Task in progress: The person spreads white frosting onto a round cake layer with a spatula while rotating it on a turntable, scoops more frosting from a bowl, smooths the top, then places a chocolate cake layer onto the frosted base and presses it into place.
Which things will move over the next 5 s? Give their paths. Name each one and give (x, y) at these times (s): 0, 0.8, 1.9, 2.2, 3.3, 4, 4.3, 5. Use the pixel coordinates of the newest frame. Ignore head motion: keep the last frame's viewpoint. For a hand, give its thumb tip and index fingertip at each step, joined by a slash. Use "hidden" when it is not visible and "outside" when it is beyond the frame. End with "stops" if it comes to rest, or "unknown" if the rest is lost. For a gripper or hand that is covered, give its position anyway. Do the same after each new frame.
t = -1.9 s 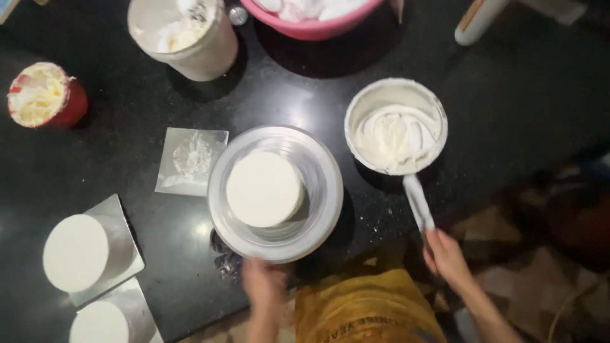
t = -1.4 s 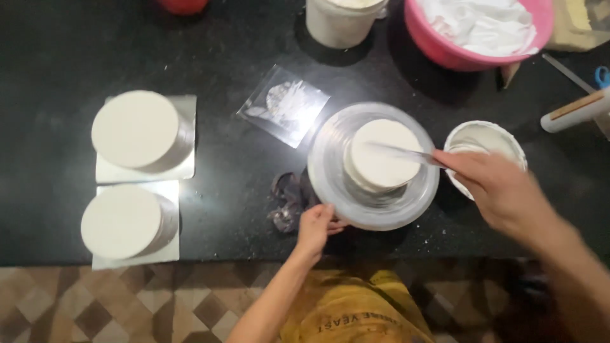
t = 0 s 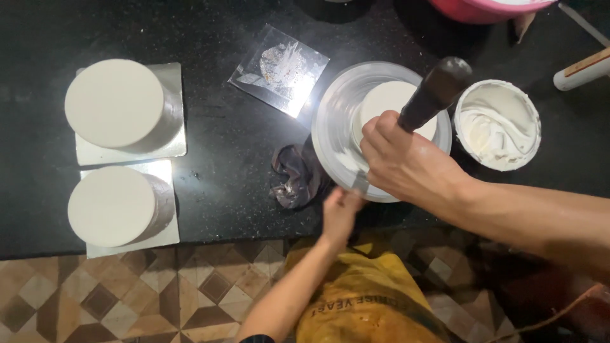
long metal icing spatula with dark handle: (412, 116) (412, 116) (426, 113) (437, 122) (453, 152) (448, 151) (458, 163) (463, 211)
left hand: (356, 192)/(357, 191) (342, 186)/(344, 182) (325, 180)/(326, 183) (295, 144)/(300, 142) (457, 207)/(483, 176) (453, 204)/(477, 169) (438, 185)/(449, 158) (381, 244)/(386, 240)
right hand: (392, 160)/(401, 141) (401, 159)/(413, 145) (409, 157)/(418, 145) (420, 165)/(429, 153) (456, 164)/(458, 146) (452, 161)/(452, 146) (463, 177)/(462, 162) (459, 237)/(468, 212)

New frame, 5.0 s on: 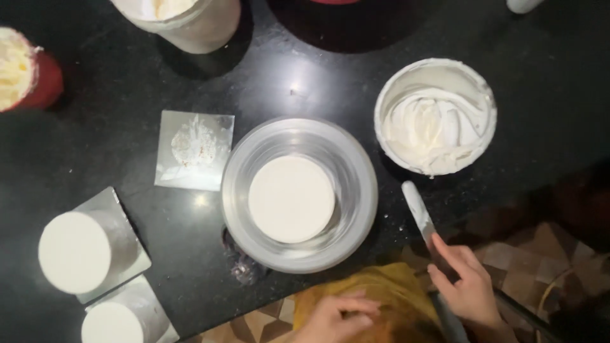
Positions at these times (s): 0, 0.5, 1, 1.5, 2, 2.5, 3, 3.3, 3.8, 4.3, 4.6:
long metal icing spatula with dark handle: (429, 234) (357, 239) (340, 242) (327, 249) (459, 170) (482, 174) (408, 247) (280, 296) (380, 299) (376, 205) (364, 198)
round silver cake turntable: (299, 195) (299, 195) (299, 195) (299, 195) (306, 199) (307, 205) stops
dark crumpled cloth: (242, 261) (242, 261) (242, 261) (242, 261) (242, 261) (254, 270) (258, 283) (281, 304) (256, 286) (261, 290) (261, 290)
left hand: (347, 299)/(352, 292) (354, 298)/(369, 262) (340, 305)/(357, 265) (325, 308)/(340, 270) (279, 269)/(287, 261) (266, 255)/(247, 232) (245, 275)/(244, 257) (250, 292)/(262, 282) (215, 259)/(236, 253) (252, 238)/(249, 222) (249, 237)/(246, 219)
right hand: (429, 268)/(434, 234) (374, 282)/(362, 243) (356, 284)/(344, 242) (343, 287)/(331, 246) (453, 209)/(465, 177) (492, 193)/(480, 183) (436, 276)/(421, 250) (314, 298)/(312, 293) (416, 332)/(389, 313) (403, 245)/(394, 211) (387, 237)/(377, 203)

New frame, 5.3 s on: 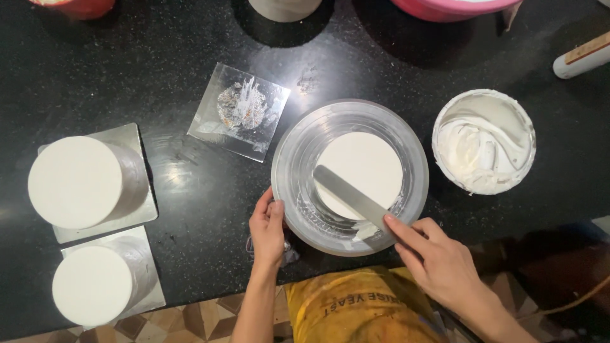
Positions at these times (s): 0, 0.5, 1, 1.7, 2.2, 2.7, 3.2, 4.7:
long metal icing spatula with dark handle: (376, 214) (397, 269) (446, 243) (417, 264) (413, 267) (455, 259) (418, 219) (392, 200)
round silver cake turntable: (350, 178) (350, 178) (348, 176) (364, 181) (364, 181) (353, 176) (344, 178) (344, 178)
small round white frosted cake: (358, 176) (358, 176) (358, 176) (358, 176) (358, 176) (358, 176) (358, 176) (345, 160)
small square silver cake board: (239, 111) (239, 111) (239, 111) (239, 111) (239, 111) (239, 111) (239, 111) (218, 153)
left hand: (279, 202)/(276, 187) (273, 198)/(273, 184) (284, 215)/(287, 207) (422, 308)/(436, 284) (409, 305)/(419, 283) (308, 245)/(316, 241) (265, 235)/(259, 221) (193, 192)/(203, 184)
right hand: (400, 249)/(386, 213) (407, 294)/(384, 262) (456, 264)/(451, 232) (426, 280)/(409, 245) (424, 283)/(405, 249) (460, 270)/(457, 267) (437, 234)/(443, 234) (398, 209)/(401, 212)

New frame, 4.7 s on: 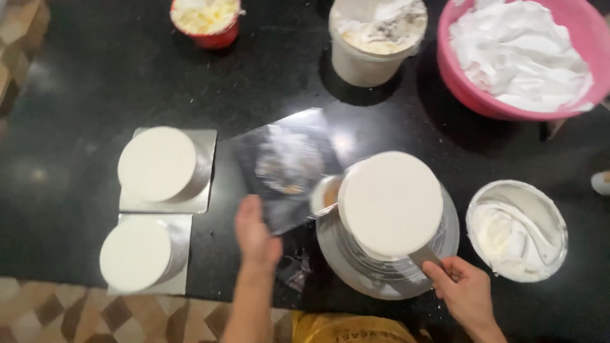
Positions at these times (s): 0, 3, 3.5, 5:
long metal icing spatula with dark handle: (421, 255) hidden (454, 255) (363, 269)
round silver cake turntable: (387, 233) (387, 233) (381, 215) (378, 215)
small round white frosted cake: (391, 205) (64, 172) stops
small square silver cake board: (286, 170) (78, 182) stops
left hand: (254, 196)/(263, 192) (77, 221)/(78, 219) (317, 171)/(316, 173) (323, 240)/(327, 245)
right hand: (426, 265)/(428, 270) (370, 239)/(370, 221) (463, 290)/(468, 268) (375, 294)/(380, 266)

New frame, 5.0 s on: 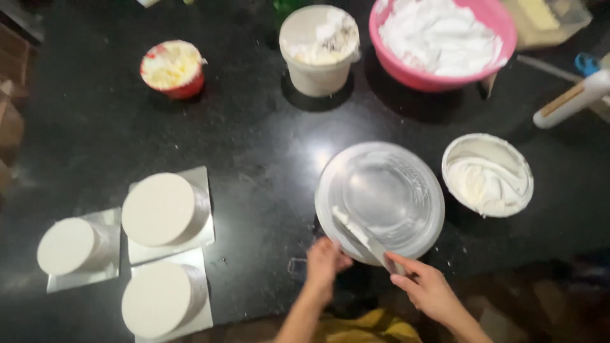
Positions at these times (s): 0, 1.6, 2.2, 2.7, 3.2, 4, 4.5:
long metal icing spatula with dark handle: (381, 254) (545, 182) outside (534, 196) (496, 188) (431, 173) (425, 180)
round silver cake turntable: (379, 203) (416, 203) (416, 203) (416, 203) (416, 203) (389, 199) (374, 202)
dark crumpled cloth: (301, 269) hidden hidden hidden (355, 208) (322, 172) (333, 171)
white bowl of frosting: (487, 175) (482, 181) (602, 183) outside outside hidden hidden
right hand: (398, 273)/(395, 247) (528, 187)/(519, 193) outside (544, 218)/(549, 207) (474, 234)/(469, 229) (416, 180)/(404, 185) (414, 185)/(398, 192)

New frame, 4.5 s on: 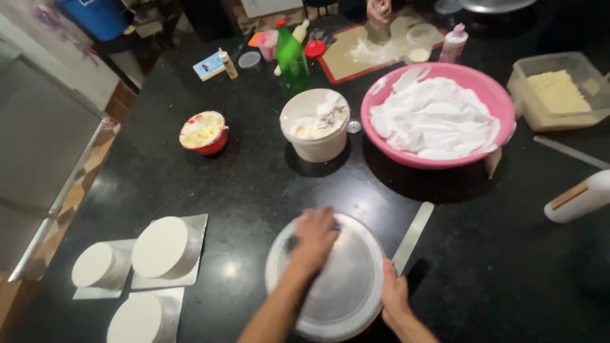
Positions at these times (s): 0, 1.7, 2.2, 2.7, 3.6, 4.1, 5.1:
long metal icing spatula with dark handle: (400, 259) hidden hidden (313, 339) outside outside outside
round silver cake turntable: (326, 276) (325, 254) stops
dark crumpled cloth: (303, 238) (254, 257) (252, 299) (257, 306) stops
large pink bowl of whipped cream: (437, 114) hidden (398, 174) stops
left hand: (334, 240)/(333, 227) (250, 253)/(250, 251) (244, 315)/(233, 305) outside outside/(298, 342) outside outside

